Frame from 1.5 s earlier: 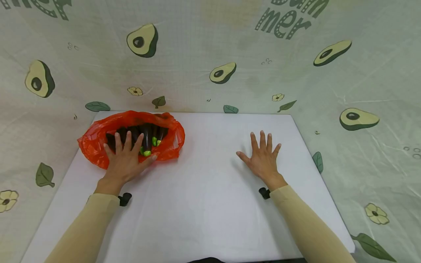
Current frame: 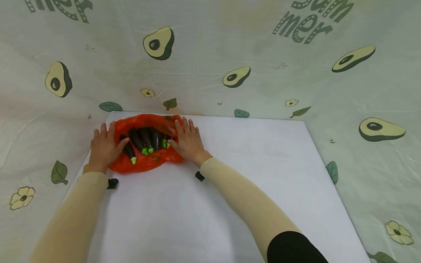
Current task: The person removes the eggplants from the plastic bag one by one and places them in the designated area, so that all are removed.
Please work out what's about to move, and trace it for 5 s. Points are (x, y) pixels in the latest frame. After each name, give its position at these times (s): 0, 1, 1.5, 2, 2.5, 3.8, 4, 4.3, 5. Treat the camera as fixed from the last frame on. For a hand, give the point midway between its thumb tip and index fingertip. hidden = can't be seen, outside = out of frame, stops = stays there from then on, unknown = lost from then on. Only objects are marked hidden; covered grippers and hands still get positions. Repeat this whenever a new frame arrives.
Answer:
red plastic bag: (146, 142) (165, 142) (198, 148) (217, 155) (213, 155) stops
dark purple eggplant: (157, 141) (170, 141) (199, 148) (219, 155) stops
dark purple eggplant: (128, 148) (141, 147) (172, 154) (191, 160) stops
dark purple eggplant: (137, 140) (150, 142) (181, 148) (199, 154) stops
left hand: (117, 130) (129, 132) (164, 136) (187, 142) (185, 143) (180, 143) (181, 142) (183, 144) (186, 144)
right hand: (171, 130) (204, 130) (238, 140) (258, 150) unknown

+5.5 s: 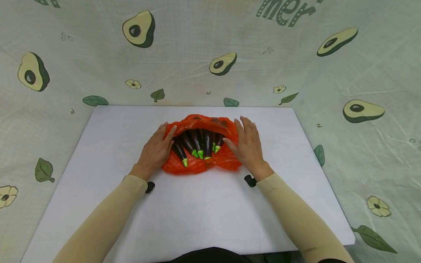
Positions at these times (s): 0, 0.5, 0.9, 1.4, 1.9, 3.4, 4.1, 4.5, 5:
dark purple eggplant: (208, 143) (208, 143) (208, 143) (207, 142) (205, 141) (204, 140) (211, 137) (221, 133) (221, 131)
right hand: (230, 130) (204, 135) (202, 142) (206, 142) (204, 141) (204, 138) (211, 136) (221, 131) (221, 129)

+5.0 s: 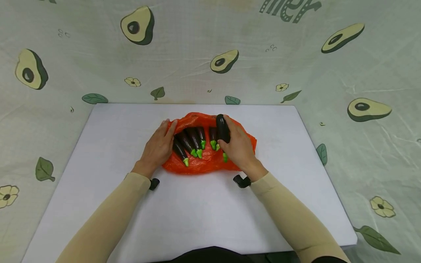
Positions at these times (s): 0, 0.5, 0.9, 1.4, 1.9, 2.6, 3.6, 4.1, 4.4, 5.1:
dark purple eggplant: (223, 130) (231, 125) (244, 117) (270, 111) (261, 122) (254, 124) stops
right hand: (222, 128) (230, 123) (245, 114) (273, 106) (263, 118) (255, 123) (254, 124) (255, 123) (259, 118) (218, 119)

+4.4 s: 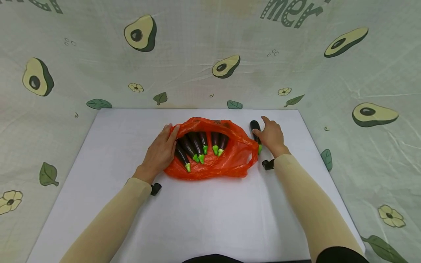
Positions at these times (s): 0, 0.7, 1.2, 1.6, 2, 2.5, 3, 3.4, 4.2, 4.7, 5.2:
dark purple eggplant: (182, 154) (182, 154) (182, 154) (176, 150) (177, 151) (184, 155) (179, 153) (188, 146) (217, 127) (242, 120) (270, 113)
right hand: (261, 123) (220, 124) (183, 145) (177, 152) (179, 154) (192, 157) (180, 151) (189, 147) (218, 127) (245, 119) (274, 111)

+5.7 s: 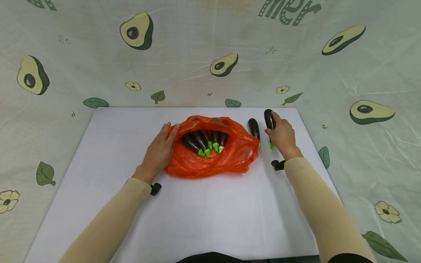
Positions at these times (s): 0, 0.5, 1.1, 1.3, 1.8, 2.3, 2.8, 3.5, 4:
dark purple eggplant: (270, 122) (267, 126) (265, 129) stops
right hand: (273, 120) (270, 125) (268, 128) (269, 129) (269, 128) (273, 124) (239, 114) (189, 137) (187, 144)

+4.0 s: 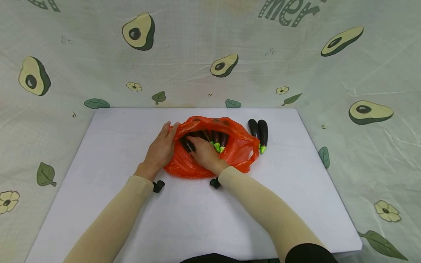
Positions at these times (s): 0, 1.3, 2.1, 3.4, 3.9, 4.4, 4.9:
dark purple eggplant: (188, 145) (187, 147) (199, 132) (224, 124) (242, 119) (242, 121) (242, 123)
right hand: (188, 144) (186, 147) (197, 133) (223, 123) (242, 116) (242, 118) (242, 120)

